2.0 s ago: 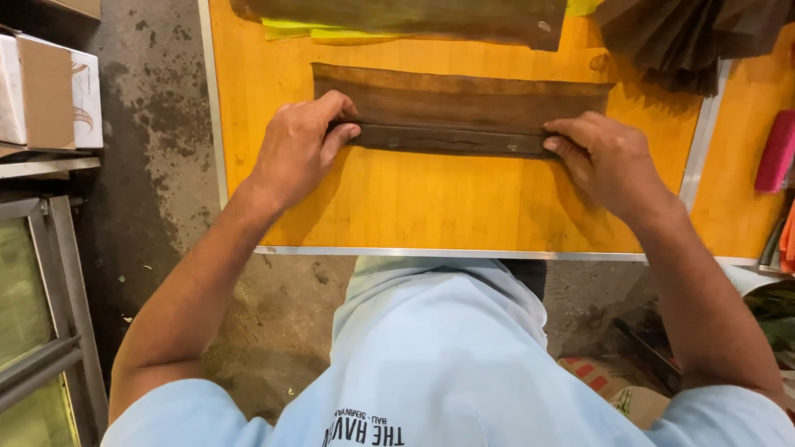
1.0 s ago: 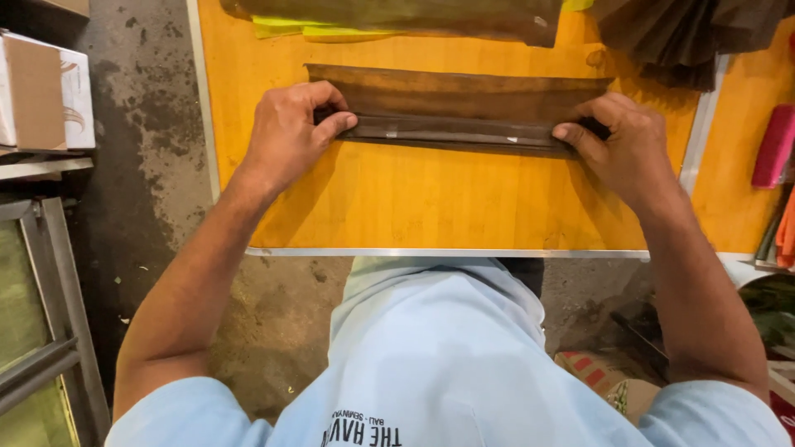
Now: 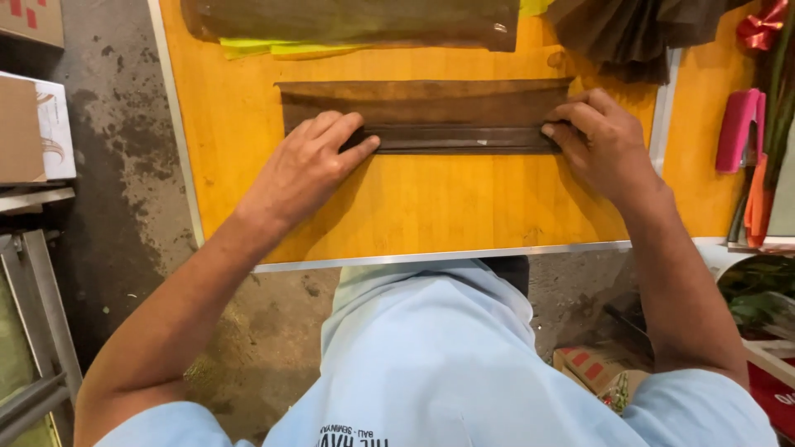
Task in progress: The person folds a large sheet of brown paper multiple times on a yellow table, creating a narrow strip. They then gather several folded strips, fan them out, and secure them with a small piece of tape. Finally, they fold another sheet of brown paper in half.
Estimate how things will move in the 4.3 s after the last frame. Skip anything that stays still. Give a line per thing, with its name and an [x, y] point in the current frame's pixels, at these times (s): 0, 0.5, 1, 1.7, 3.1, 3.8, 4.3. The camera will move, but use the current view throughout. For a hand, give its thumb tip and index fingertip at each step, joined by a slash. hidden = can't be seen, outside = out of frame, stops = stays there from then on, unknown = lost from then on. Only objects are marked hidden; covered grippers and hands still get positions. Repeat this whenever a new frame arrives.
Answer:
pleated brown paper sheet: [426, 120] [422, 120] [421, 123] [425, 122] [424, 186] [428, 168] [427, 174]
left hand: [336, 158]/[372, 136] [339, 154]/[371, 138] [348, 162]/[364, 144] [352, 150]/[351, 127] [333, 168]/[342, 172] [316, 146]/[330, 144] [314, 164]/[329, 160]
right hand: [548, 126]/[552, 114] [565, 124]/[550, 137] [456, 164]/[447, 148] [500, 151]/[497, 148] [527, 168]/[526, 168] [539, 146]/[539, 136] [544, 175]/[540, 166]

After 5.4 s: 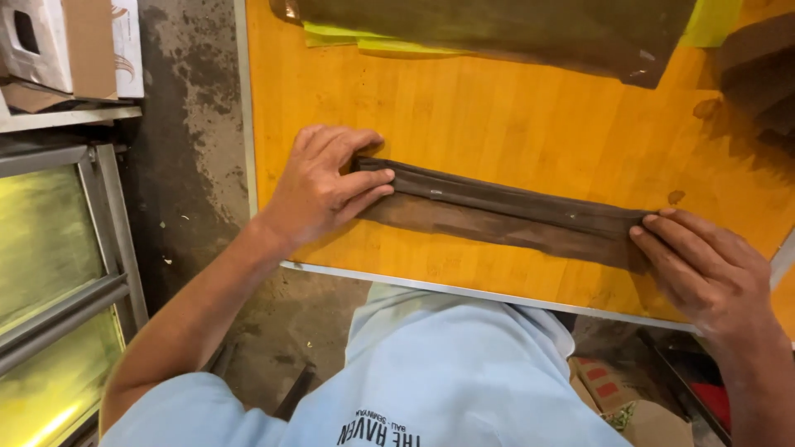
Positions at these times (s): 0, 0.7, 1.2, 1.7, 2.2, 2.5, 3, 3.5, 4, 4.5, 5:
pleated brown paper sheet: [499, 211] [523, 207] [515, 208] [508, 215] [505, 225] [502, 229] [503, 227] [524, 206] [511, 208] [519, 190] [520, 180]
left hand: [392, 186]/[387, 178] [453, 196]/[458, 176] [445, 208]/[452, 190] [417, 186]/[427, 163] [392, 187]/[427, 164] [416, 235]/[414, 206] [411, 197]/[402, 196] [403, 203]/[406, 210] [404, 194]/[407, 190] [400, 165]/[395, 156] [401, 139]/[387, 139]
right hand: [644, 252]/[636, 236] [640, 240]/[654, 245] [636, 247]/[651, 231] [640, 225]/[639, 200] [629, 239]/[632, 229] [631, 240]/[619, 232] [623, 249]/[615, 204] [663, 234]/[660, 245] [632, 246]/[629, 242] [656, 207]/[670, 195] [659, 202]/[669, 197]

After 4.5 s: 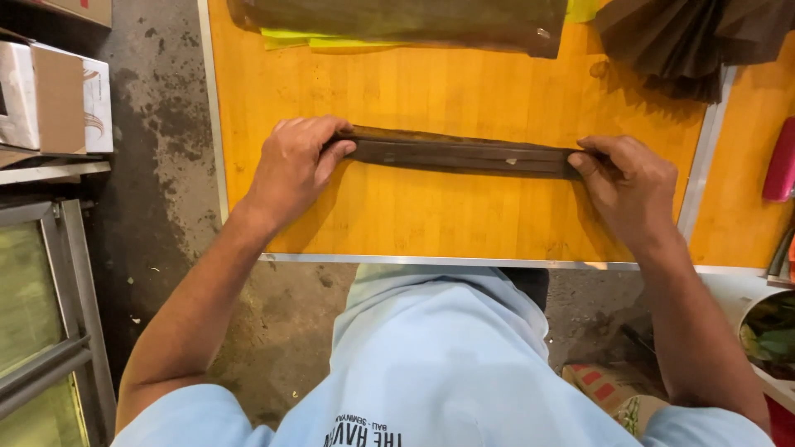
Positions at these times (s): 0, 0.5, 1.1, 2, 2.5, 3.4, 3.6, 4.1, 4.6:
pleated brown paper sheet: [457, 155] [457, 148] [451, 147] [464, 150] [452, 150] [458, 153] [462, 149] [462, 148] [439, 154]
left hand: [352, 144]/[347, 138] [351, 124]/[338, 124] [377, 141]/[389, 126] [462, 143]/[427, 88] [430, 137]/[408, 89] [564, 251]/[554, 167] [500, 217]/[468, 135] [478, 206]/[459, 139] [441, 178]/[444, 154]
right hand: [573, 157]/[581, 145] [575, 153]/[581, 148] [544, 168]/[517, 152] [602, 197]/[616, 161] [458, 190]/[470, 132] [465, 184]/[474, 126] [456, 187]/[471, 132] [558, 179]/[561, 142] [476, 297]/[477, 268]

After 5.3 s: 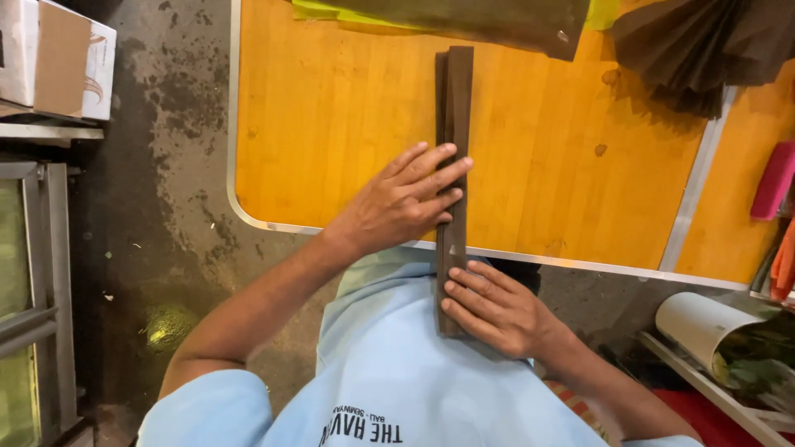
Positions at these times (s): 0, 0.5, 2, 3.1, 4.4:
pleated brown paper sheet: [455, 189] [453, 175] [450, 140] [452, 141] [446, 134]
left hand: [457, 212]/[462, 193] [455, 222]/[464, 177] [437, 217]/[450, 191] [447, 178]/[451, 169] [443, 150]/[465, 142]
right hand: [453, 316]/[437, 306] [468, 263]/[455, 255] [442, 91]/[460, 77] [444, 91]/[441, 74] [447, 207]/[448, 189]

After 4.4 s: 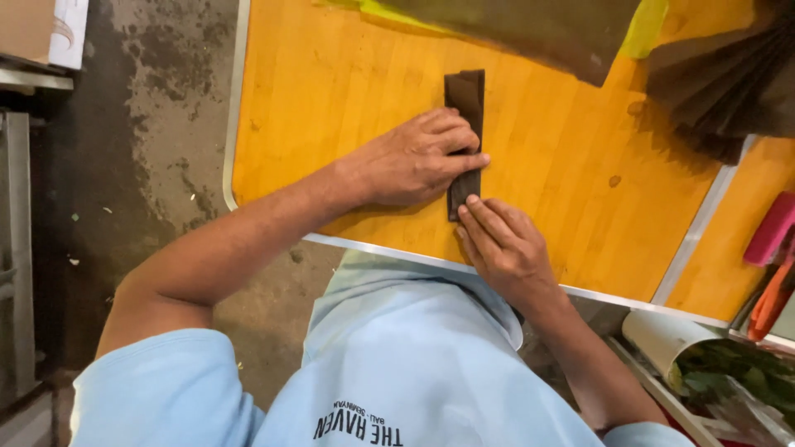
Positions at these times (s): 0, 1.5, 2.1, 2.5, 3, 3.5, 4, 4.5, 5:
pleated brown paper sheet: [466, 151] [459, 155] [459, 163] [463, 149] [473, 145] [479, 149] [485, 176] [488, 191] [480, 180]
left hand: [461, 167]/[485, 161] [459, 290]/[473, 223] [465, 296]/[477, 223] [459, 229]/[473, 201] [461, 201]/[433, 147] [458, 211]/[455, 158] [457, 226]/[474, 185] [448, 231]/[504, 188] [465, 217]/[483, 145]
right hand: [458, 226]/[461, 209] [460, 100]/[460, 96] [443, 81]/[455, 45] [504, 186]/[515, 160] [465, 221]/[494, 175] [458, 206]/[475, 201] [458, 220]/[471, 208] [458, 221]/[480, 225] [468, 211]/[485, 226]

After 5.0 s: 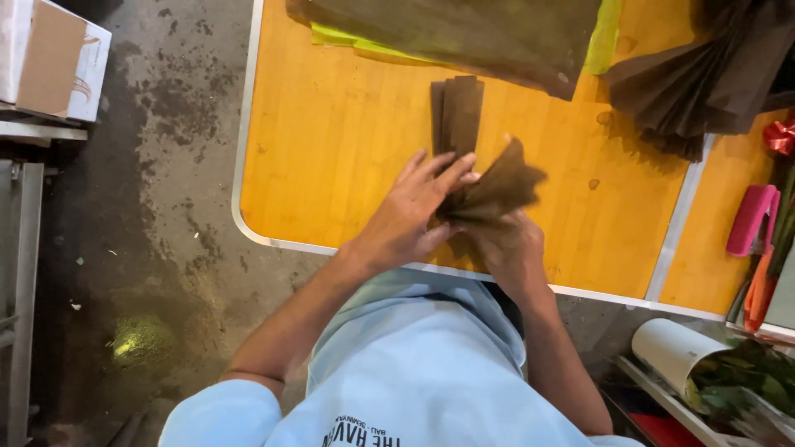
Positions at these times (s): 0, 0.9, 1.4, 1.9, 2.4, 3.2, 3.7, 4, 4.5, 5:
pleated brown paper sheet: [470, 192] [455, 209] [482, 189] [626, 46] [609, 50] outside outside outside outside outside
left hand: [458, 227]/[468, 157] [442, 226]/[482, 220] [472, 196]/[486, 187] [637, 50]/[638, 60] [596, 62]/[599, 66] outside outside outside outside outside
right hand: [461, 223]/[478, 236] [471, 227]/[470, 203] [492, 207]/[489, 186] [642, 30]/[637, 46] [635, 53]/[650, 44] outside outside outside outside outside

